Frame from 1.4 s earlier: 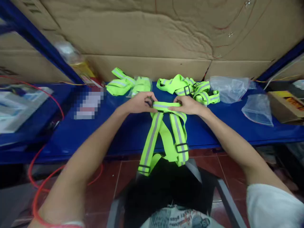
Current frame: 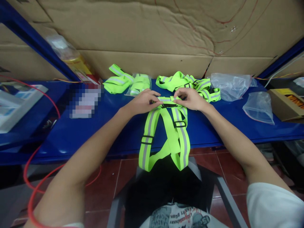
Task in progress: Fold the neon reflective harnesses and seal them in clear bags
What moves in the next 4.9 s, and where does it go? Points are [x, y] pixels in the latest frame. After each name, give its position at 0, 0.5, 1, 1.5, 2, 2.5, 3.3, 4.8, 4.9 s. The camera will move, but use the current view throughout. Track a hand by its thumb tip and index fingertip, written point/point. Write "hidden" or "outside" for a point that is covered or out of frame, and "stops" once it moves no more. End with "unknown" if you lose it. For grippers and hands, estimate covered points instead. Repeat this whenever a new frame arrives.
neon reflective harness: [166, 125] [166, 125] [166, 124] [164, 124] [164, 118] [167, 114] [168, 117] [168, 103] [167, 104]
left hand: [161, 104]/[160, 106] [160, 105]/[160, 96] [162, 105]/[164, 99] [161, 106]/[161, 101] [158, 106]/[152, 95] [159, 107]/[158, 95] [160, 111]/[161, 107] [161, 102]/[151, 106] [163, 104]/[154, 108]

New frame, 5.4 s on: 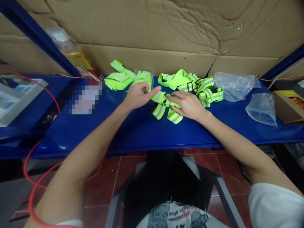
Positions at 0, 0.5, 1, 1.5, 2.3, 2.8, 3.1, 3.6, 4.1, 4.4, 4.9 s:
neon reflective harness: [167, 106] [170, 107] [169, 103] [170, 104] [167, 102] [164, 87] [158, 92] [151, 97] [150, 100] [146, 96] [151, 99]
left hand: [161, 94]/[150, 95] [163, 109]/[161, 98] [166, 112]/[167, 96] [163, 106]/[168, 99] [163, 112]/[163, 95] [158, 82]/[158, 77] [136, 72]/[153, 75] [130, 75]/[160, 92] [133, 78]/[156, 88] [132, 66]/[151, 87] [146, 71]/[153, 90]
right hand: [171, 106]/[165, 98] [172, 107]/[167, 93] [173, 108]/[174, 97] [177, 102]/[170, 97] [175, 112]/[174, 96] [169, 102]/[174, 85] [164, 107]/[167, 90] [162, 107]/[156, 101] [156, 120]/[150, 107] [184, 88]/[186, 73] [243, 72]/[247, 71]

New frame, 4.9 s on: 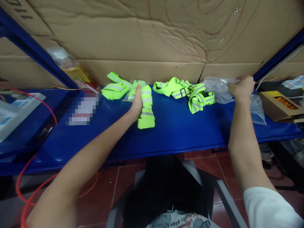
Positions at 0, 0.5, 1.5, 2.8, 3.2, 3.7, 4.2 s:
neon reflective harness: [146, 106] [149, 115] [151, 124] [150, 116] [152, 116] [153, 111] [158, 102]
clear plastic zip bag: [222, 89] [157, 85] [161, 93] [168, 88] [168, 87] [168, 82] [169, 70]
left hand: [140, 81]/[148, 97] [154, 91]/[157, 106] [168, 106]/[152, 116] [161, 98]/[149, 108] [161, 103]/[155, 108] [163, 102]/[151, 89] [162, 100]/[151, 95]
right hand: [230, 77]/[234, 76] [168, 105]/[161, 94] [171, 100]/[166, 95] [169, 101]/[162, 94] [171, 98]/[165, 92] [171, 101]/[161, 94] [168, 100]/[167, 94]

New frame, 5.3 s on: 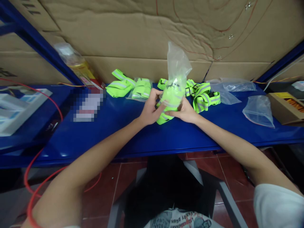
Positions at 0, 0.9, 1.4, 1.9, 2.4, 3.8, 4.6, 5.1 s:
neon reflective harness: [170, 101] [166, 93] [163, 91] [166, 93] [168, 94] [162, 93] [164, 93] [163, 96]
clear plastic zip bag: [177, 75] [159, 76] [155, 76] [159, 77] [162, 77] [160, 85] [164, 92] [162, 96]
left hand: [168, 105]/[164, 97] [168, 109]/[157, 98] [167, 106]/[156, 96] [169, 111]/[159, 99] [170, 110]/[161, 98] [163, 94]/[153, 94] [169, 105]/[159, 101] [166, 104]/[168, 97]
right hand: [164, 114]/[165, 89] [173, 98]/[170, 92] [173, 101]/[173, 93] [169, 111]/[169, 98] [176, 96]/[175, 88] [167, 108]/[167, 85] [169, 100]/[168, 92] [169, 107]/[165, 98]

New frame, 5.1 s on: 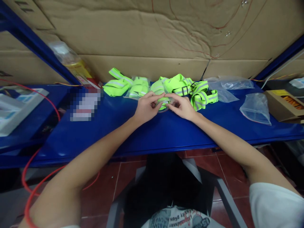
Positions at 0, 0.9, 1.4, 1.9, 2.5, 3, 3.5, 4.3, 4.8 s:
neon reflective harness: [161, 95] [160, 95] [159, 94] [160, 92] [160, 91] [160, 89] [161, 91] [165, 100] [164, 114]
clear plastic zip bag: [160, 94] [159, 96] [159, 95] [160, 93] [160, 92] [160, 90] [161, 91] [165, 99] [162, 113]
left hand: [164, 103]/[166, 95] [165, 104]/[165, 98] [162, 105]/[166, 103] [160, 106]/[166, 107] [160, 103]/[162, 106] [157, 105]/[165, 105] [156, 101]/[161, 99] [162, 96]/[159, 93] [161, 90]/[159, 99]
right hand: [166, 105]/[162, 97] [167, 104]/[163, 100] [171, 104]/[172, 105] [171, 105]/[166, 104] [168, 105]/[164, 105] [173, 105]/[168, 106] [174, 99]/[167, 97] [170, 95]/[168, 89] [171, 94]/[167, 93]

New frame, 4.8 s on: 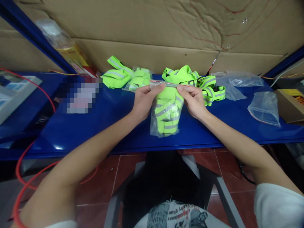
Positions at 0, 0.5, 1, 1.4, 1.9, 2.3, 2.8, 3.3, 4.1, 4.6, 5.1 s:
neon reflective harness: [167, 110] [166, 113] [166, 113] [165, 111] [163, 110] [164, 110] [166, 111] [168, 111] [172, 118] [172, 120] [171, 125]
clear plastic zip bag: [166, 110] [165, 112] [165, 112] [164, 110] [162, 109] [163, 109] [164, 110] [167, 109] [171, 118] [171, 120] [170, 125]
left hand: [166, 84]/[162, 94] [168, 88]/[163, 91] [168, 89]/[164, 91] [165, 87]/[163, 89] [163, 84]/[161, 90] [163, 83]/[161, 89] [163, 84]/[161, 89] [164, 86]/[158, 91] [169, 94]/[163, 97] [169, 97]/[164, 101] [171, 104]/[166, 105]
right hand: [177, 88]/[171, 88] [173, 94]/[172, 91] [174, 90]/[173, 94] [176, 90]/[176, 92] [177, 90]/[178, 91] [178, 90]/[179, 92] [178, 91]/[180, 93] [178, 90]/[179, 91] [172, 98]/[175, 99] [172, 102]/[175, 100] [170, 106]/[172, 104]

